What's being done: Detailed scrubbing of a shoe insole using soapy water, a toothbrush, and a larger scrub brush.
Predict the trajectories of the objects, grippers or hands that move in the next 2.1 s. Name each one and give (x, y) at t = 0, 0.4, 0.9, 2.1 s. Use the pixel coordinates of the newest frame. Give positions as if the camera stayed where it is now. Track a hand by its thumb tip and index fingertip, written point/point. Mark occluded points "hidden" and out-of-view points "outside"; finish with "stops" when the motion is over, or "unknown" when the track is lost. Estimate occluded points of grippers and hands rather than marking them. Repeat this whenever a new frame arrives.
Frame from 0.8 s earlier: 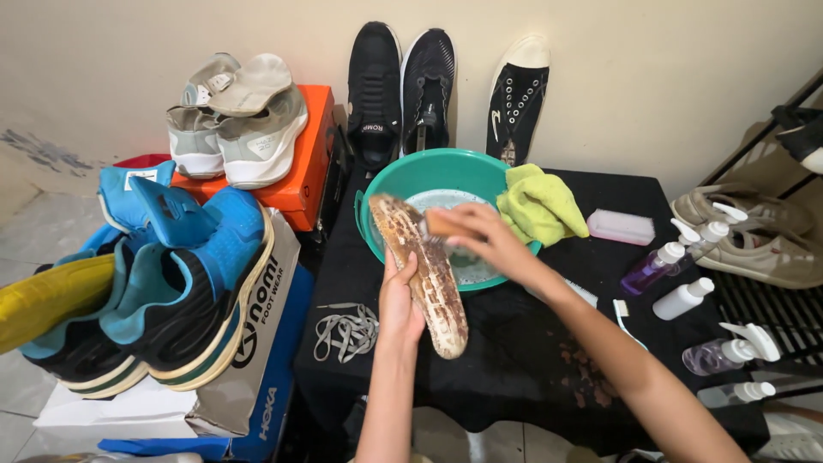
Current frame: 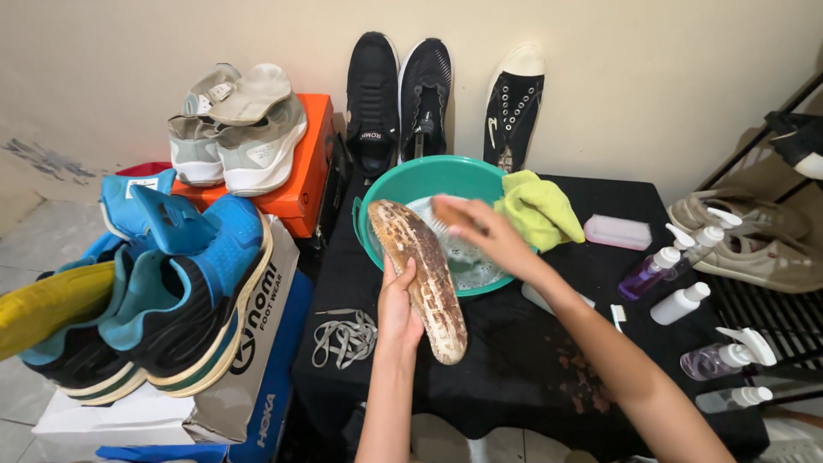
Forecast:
wooden scrub brush: (454, 216) (441, 227) (455, 217) (458, 207)
right hand: (450, 227)/(440, 197) (437, 241)/(421, 208) (454, 226)/(442, 207) (455, 221)/(446, 196)

